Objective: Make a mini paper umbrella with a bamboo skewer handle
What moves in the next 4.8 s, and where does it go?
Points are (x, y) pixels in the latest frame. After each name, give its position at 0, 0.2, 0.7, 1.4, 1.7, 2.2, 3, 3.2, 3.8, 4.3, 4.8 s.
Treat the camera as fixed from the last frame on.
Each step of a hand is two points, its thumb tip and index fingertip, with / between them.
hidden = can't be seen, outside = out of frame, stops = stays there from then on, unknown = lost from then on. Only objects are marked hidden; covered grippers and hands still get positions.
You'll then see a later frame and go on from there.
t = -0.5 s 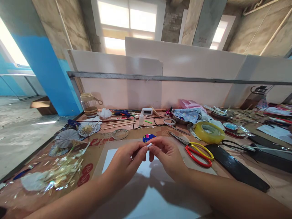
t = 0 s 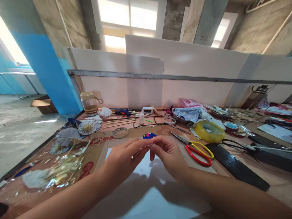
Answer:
left hand: (145, 149)/(152, 143) (145, 149)/(151, 144) (146, 150)/(151, 148) (149, 145)/(150, 151) (148, 145)/(147, 147) (147, 146)/(147, 146) (148, 145)/(148, 149) (148, 145)/(149, 147) (148, 146)/(149, 148) (146, 147)/(148, 147) (146, 146)/(149, 151)

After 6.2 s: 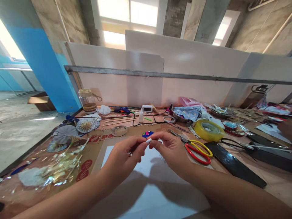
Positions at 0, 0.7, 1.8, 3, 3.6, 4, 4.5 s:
bamboo skewer with white paper-wrapped tip: (148, 142) hidden (132, 160) (140, 117) (138, 133) (135, 131) (133, 131)
left hand: (146, 144)/(149, 148) (145, 145)/(150, 140) (147, 138)/(148, 131) (139, 121)/(144, 114) (142, 122)/(145, 120) (143, 120)/(145, 115) (144, 119)/(143, 116)
right hand: (149, 142)/(148, 142) (148, 141)/(147, 141) (144, 130)/(143, 135) (140, 113)/(141, 117) (141, 114)/(141, 120) (142, 109)/(144, 116) (143, 113)/(143, 117)

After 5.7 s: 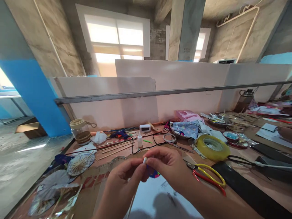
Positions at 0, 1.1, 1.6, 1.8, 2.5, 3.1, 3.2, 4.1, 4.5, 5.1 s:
bamboo skewer with white paper-wrapped tip: (134, 196) (141, 160) (137, 190) (137, 191) (136, 188) (140, 184) (138, 185) (144, 162) (136, 154) (137, 158)
blue floral mini umbrella canopy: (154, 173) (154, 173) (154, 173) (154, 173) (154, 173) (154, 173) (154, 173) (154, 173) (152, 167) (152, 170)
left hand: (146, 166)/(148, 169) (145, 163)/(144, 163) (150, 164)/(151, 167) (149, 163)/(151, 169) (152, 163)/(150, 164) (149, 162)/(151, 169) (150, 163)/(151, 166) (148, 163)/(149, 167) (137, 156)/(137, 159) (138, 160)/(138, 163)
right hand: (143, 160)/(143, 161) (147, 165)/(143, 155) (145, 158)/(146, 159) (146, 158)/(145, 158) (146, 160)/(144, 162) (145, 160)/(144, 161) (145, 161)/(145, 161) (149, 156)/(144, 159) (153, 176)/(153, 165) (157, 179)/(151, 168)

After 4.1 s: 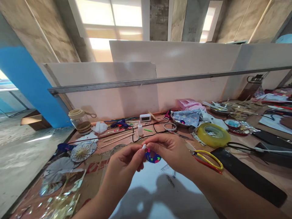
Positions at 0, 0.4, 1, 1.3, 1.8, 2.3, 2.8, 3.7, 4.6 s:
bamboo skewer with white paper-wrapped tip: (143, 148) (135, 142) (136, 145) (135, 144) (142, 149) (141, 146) (140, 146) (147, 153) (106, 200)
blue floral mini umbrella canopy: (153, 156) (152, 153) (152, 156) (151, 153) (149, 136) (143, 143) (142, 144) (152, 135) (159, 155)
left hand: (146, 149)/(148, 153) (136, 143)/(137, 146) (136, 146)/(137, 149) (136, 146)/(137, 147) (142, 150)/(143, 157) (142, 147)/(143, 153) (141, 148)/(140, 156) (146, 156)/(146, 159) (147, 185)/(148, 190)
right hand: (147, 143)/(143, 145) (152, 162)/(152, 151) (157, 164)/(150, 154) (159, 153)/(150, 149) (150, 131)/(142, 135) (144, 147)/(135, 138) (149, 149)/(143, 147) (159, 140)/(153, 139) (152, 185)/(150, 183)

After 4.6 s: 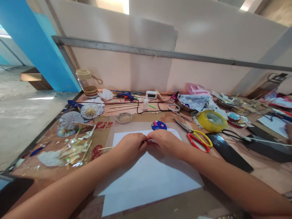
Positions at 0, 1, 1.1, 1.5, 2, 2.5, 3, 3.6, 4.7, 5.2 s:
bamboo skewer with white paper-wrapped tip: (112, 147) (129, 119) (131, 118) (133, 118) (131, 118) (131, 118) (128, 121) (127, 122) stops
left hand: (146, 143)/(146, 148) (150, 137)/(151, 141) (150, 137)/(151, 141) (149, 137)/(150, 141) (150, 138)/(150, 140) (150, 136)/(151, 140) (151, 137)/(152, 140) (150, 135)/(151, 139) (149, 135)/(149, 139) (147, 133)/(146, 137)
right hand: (150, 144)/(149, 143) (149, 140)/(154, 136) (149, 141)/(154, 137) (151, 137)/(152, 135) (149, 139)/(153, 136) (150, 136)/(152, 133) (150, 139)/(152, 134) (150, 134)/(152, 135) (151, 131)/(151, 132) (166, 123)/(162, 121)

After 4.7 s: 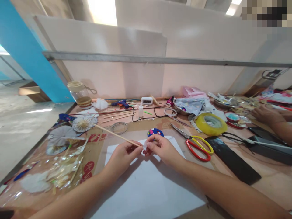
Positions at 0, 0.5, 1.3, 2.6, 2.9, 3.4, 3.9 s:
small white glue bottle: (141, 111) (141, 111) (144, 103) (153, 134) (153, 134) (152, 134) (156, 133)
left hand: (143, 147)/(144, 152) (141, 145)/(141, 149) (143, 144)/(141, 147) (141, 143)/(141, 149) (141, 143)/(141, 148) (141, 142)/(140, 148) (141, 141)/(139, 147)
right hand: (145, 144)/(146, 144) (160, 134)/(156, 131) (138, 106)/(139, 108) (155, 123)/(151, 134) (154, 124)/(150, 134) (155, 124)/(149, 131) (153, 124)/(154, 129)

